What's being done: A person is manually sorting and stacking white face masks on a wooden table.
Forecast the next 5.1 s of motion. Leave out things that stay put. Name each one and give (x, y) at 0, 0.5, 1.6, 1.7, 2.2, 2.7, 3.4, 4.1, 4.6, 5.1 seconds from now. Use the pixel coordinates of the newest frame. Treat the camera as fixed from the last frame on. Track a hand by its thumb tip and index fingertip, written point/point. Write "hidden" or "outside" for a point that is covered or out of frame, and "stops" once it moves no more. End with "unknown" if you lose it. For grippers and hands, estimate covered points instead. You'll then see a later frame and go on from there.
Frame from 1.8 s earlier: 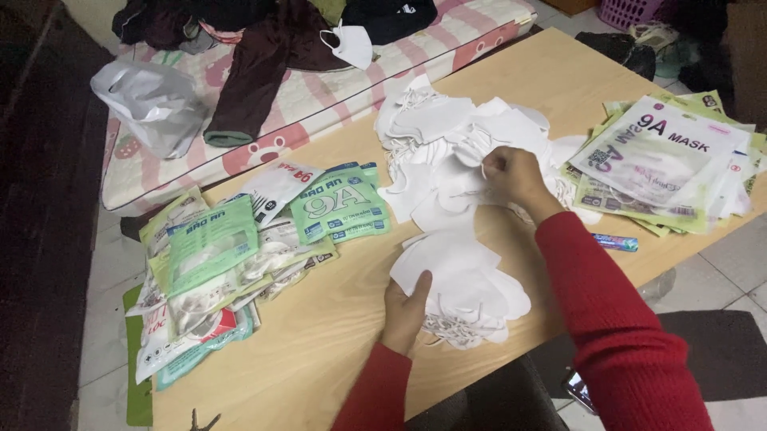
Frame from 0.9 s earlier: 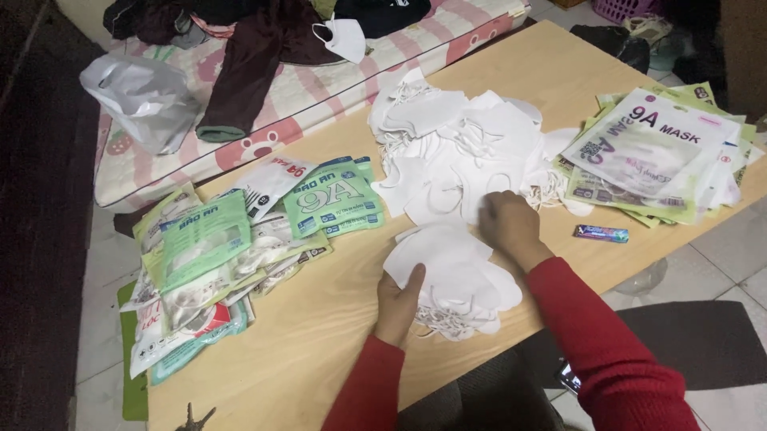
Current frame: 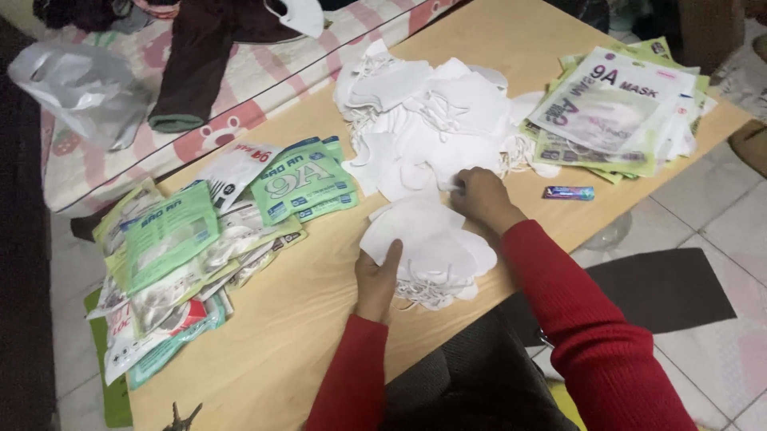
stack of white face masks: (428, 251) (426, 250) (435, 251) (435, 265) (437, 245) (475, 186) (473, 202) stops
white face mask: (461, 162) (468, 161) (491, 135) (450, 169) (327, 242) (405, 260) (402, 257) (398, 261) hidden hidden
white face mask: hidden hidden hidden hidden hidden hidden (467, 182) (465, 181) (393, 254) (400, 263)
left hand: (405, 241)/(394, 233) (401, 240)/(393, 233) (404, 249)/(382, 231) (393, 245)/(398, 238) (311, 246)/(299, 241) (399, 255)/(360, 234) (364, 240)/(383, 238) (375, 252)/(372, 236) (378, 248)/(370, 237) (376, 255)/(375, 237)
right hand: (455, 193)/(459, 182) (492, 187)/(481, 179) (521, 152)/(522, 151) (495, 169)/(489, 186) (417, 293)/(398, 279) (442, 237)/(447, 203) (466, 235)/(463, 237) (468, 218)/(467, 211) (416, 292)/(412, 281) (494, 219)/(490, 209)

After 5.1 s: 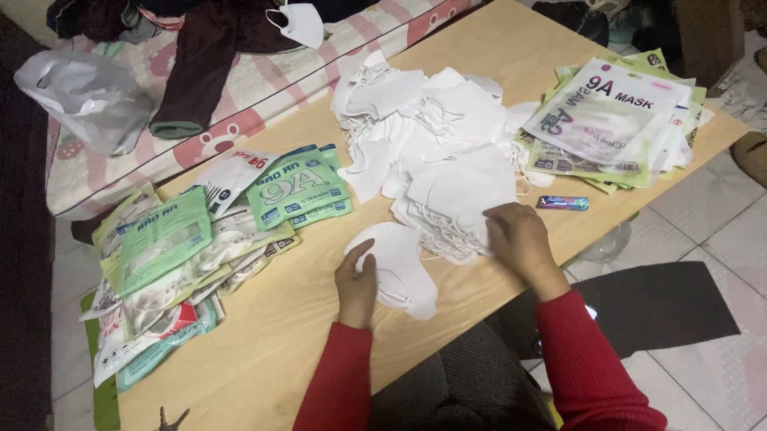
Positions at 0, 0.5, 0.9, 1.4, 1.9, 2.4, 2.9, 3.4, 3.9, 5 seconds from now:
white face mask: (464, 188) (441, 219) (390, 258) (394, 269) hidden hidden hidden hidden hidden hidden
white face mask: hidden hidden (462, 183) (462, 183) (396, 245) (388, 266) hidden hidden hidden hidden
white face mask: hidden hidden hidden hidden (464, 180) (462, 181) (399, 265) (400, 265) hidden hidden
white face mask: hidden hidden hidden hidden hidden hidden (463, 183) (462, 182) (391, 260) hidden
white face mask: hidden hidden hidden hidden hidden hidden hidden hidden (463, 186) (399, 264)
left hand: (371, 258)/(371, 240) (359, 241)/(373, 240) (376, 252)/(376, 246) (375, 254)/(346, 231) (350, 239)/(367, 234) (365, 250)/(335, 231) (367, 252)/(367, 242) (367, 244)/(369, 241) (368, 243)/(365, 237) (375, 254)/(361, 238)
right hand: (489, 224)/(485, 214) (455, 254)/(447, 246) (411, 289)/(408, 279) (474, 220)/(485, 194) (429, 268)/(429, 254) (464, 221)/(462, 207) (462, 221)/(460, 213) (463, 220)/(462, 215) (411, 306)/(405, 298) (443, 280)/(435, 268)

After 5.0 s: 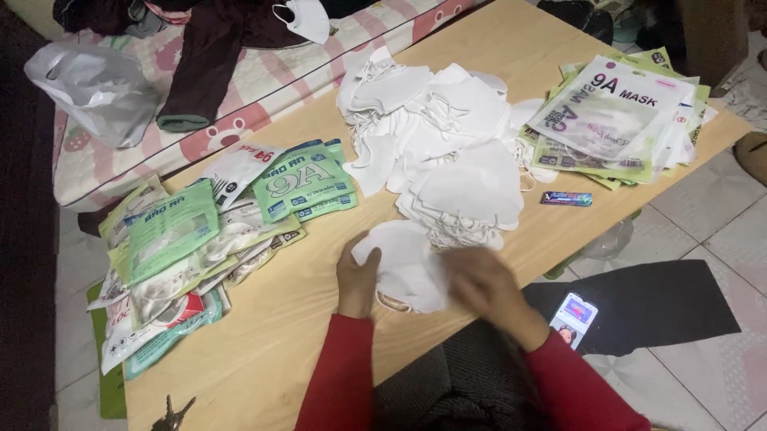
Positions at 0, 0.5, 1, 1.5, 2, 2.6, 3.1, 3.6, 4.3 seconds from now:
white face mask: (470, 183) (467, 178) (402, 256) (405, 262) (402, 272) hidden hidden hidden hidden
white face mask: hidden hidden (466, 183) (465, 180) (439, 207) (403, 266) (405, 266) hidden hidden
white face mask: hidden hidden hidden hidden hidden (458, 184) (456, 186) (414, 240) (434, 262)
left hand: (379, 250)/(365, 233) (378, 250)/(375, 237) (366, 233)/(371, 234) (374, 248)/(372, 237) (364, 247)/(366, 232) (372, 251)/(371, 235) (372, 246)/(374, 238) stops
right hand: (448, 276)/(440, 264) (492, 217)/(485, 210) (425, 281)/(417, 273) (484, 209)/(504, 180) (483, 217)/(483, 212) (473, 220)/(487, 196) (486, 209)/(491, 202) (445, 262)/(450, 252) (462, 236)/(465, 231)

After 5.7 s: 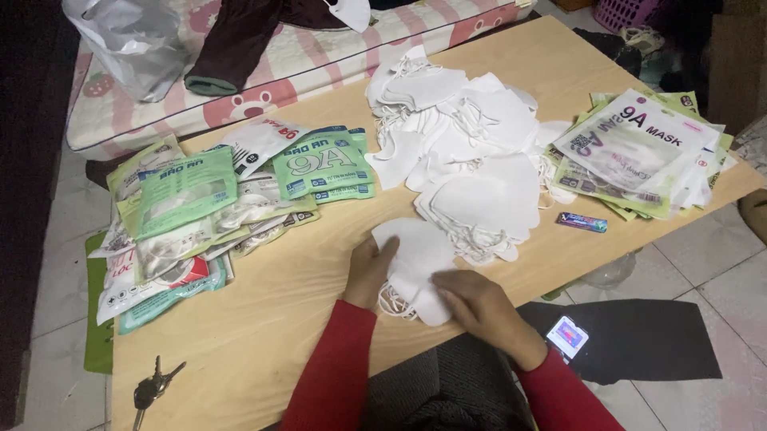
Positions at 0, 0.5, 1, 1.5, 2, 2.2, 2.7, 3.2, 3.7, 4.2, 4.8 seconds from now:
white face mask: (485, 198) (485, 197) (455, 214) (420, 258) (420, 260) (417, 260) hidden hidden hidden hidden hidden
white face mask: hidden hidden hidden (485, 194) (460, 209) (460, 214) (424, 257) (427, 257) hidden hidden hidden
white face mask: hidden hidden hidden hidden hidden hidden (487, 194) (502, 187) (422, 255) stops
left hand: (395, 244)/(395, 240) (396, 249)/(397, 230) (389, 228)/(399, 231) (400, 238)/(397, 227) (393, 241)/(385, 219) (390, 231)/(397, 229) (396, 245)/(384, 218) (395, 242)/(400, 233) (373, 222)/(399, 234) (396, 238)/(395, 238) (396, 244)/(386, 224)
right hand: (443, 289)/(428, 281) (497, 232)/(495, 222) (492, 231)/(491, 228) (459, 247)/(456, 232) (496, 222)/(491, 214) (457, 251)/(451, 238) (487, 231)/(489, 210) (510, 218)/(511, 208) (454, 254)/(452, 250) (463, 243)/(461, 236) (500, 221)/(502, 213)

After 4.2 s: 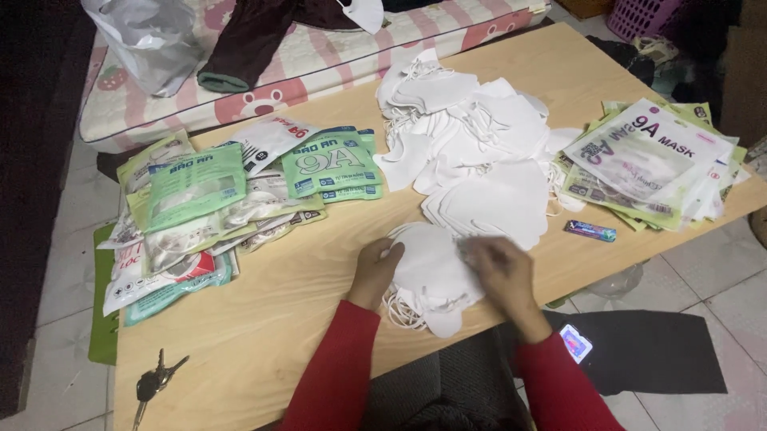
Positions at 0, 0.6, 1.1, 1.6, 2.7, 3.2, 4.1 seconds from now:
white face mask: (494, 198) (507, 195) (433, 253) (440, 258) hidden hidden hidden
white face mask: hidden hidden (501, 203) (501, 200) (472, 253) (446, 262) hidden
white face mask: hidden hidden hidden hidden hidden (494, 206) (447, 234)
left hand: (403, 240)/(402, 240) (403, 246)/(394, 226) (412, 244)/(410, 236) (407, 249)/(400, 223) (385, 229)/(405, 237) (410, 259)/(407, 236) (397, 236)/(414, 241)
right hand: (470, 247)/(468, 241) (507, 227)/(510, 219) (443, 265)/(437, 255) (492, 231)/(490, 223) (490, 260)/(486, 249) (491, 248)/(482, 240) (478, 258)/(474, 251)

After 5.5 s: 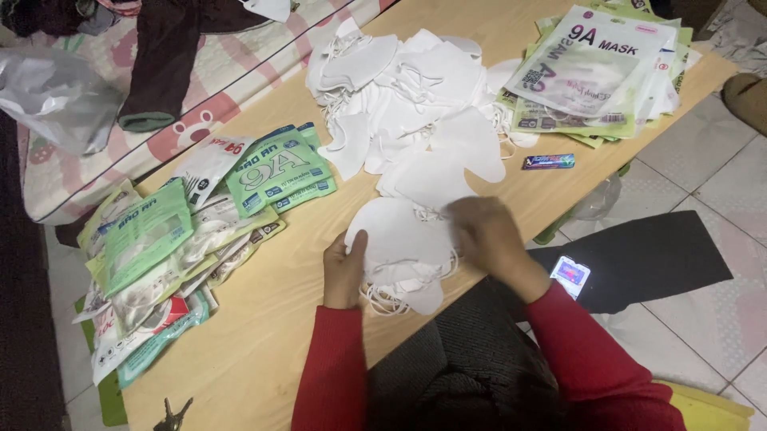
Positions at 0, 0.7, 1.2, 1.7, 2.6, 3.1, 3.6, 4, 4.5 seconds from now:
white face mask: (428, 175) (415, 196) (400, 235) (403, 238) hidden hidden hidden hidden hidden
white face mask: (470, 141) (470, 141) (464, 133) (455, 149) (402, 234) (404, 238) hidden hidden hidden
white face mask: hidden hidden hidden hidden (416, 178) (424, 186) (407, 233) stops
white face mask: hidden hidden hidden hidden hidden hidden (415, 177) (418, 179) (432, 170)
left hand: (367, 231)/(368, 223) (346, 226)/(370, 222) (368, 232)/(361, 217) (365, 231)/(368, 222) (371, 234)/(348, 210) (365, 229)/(371, 224) stops
right hand: (456, 230)/(443, 219) (438, 253)/(428, 239) (475, 145)/(505, 111) (478, 157)/(484, 155) (450, 215)/(449, 194) (461, 195)/(462, 187) (454, 206)/(451, 190) (456, 203)/(459, 186) (468, 179)/(474, 169)

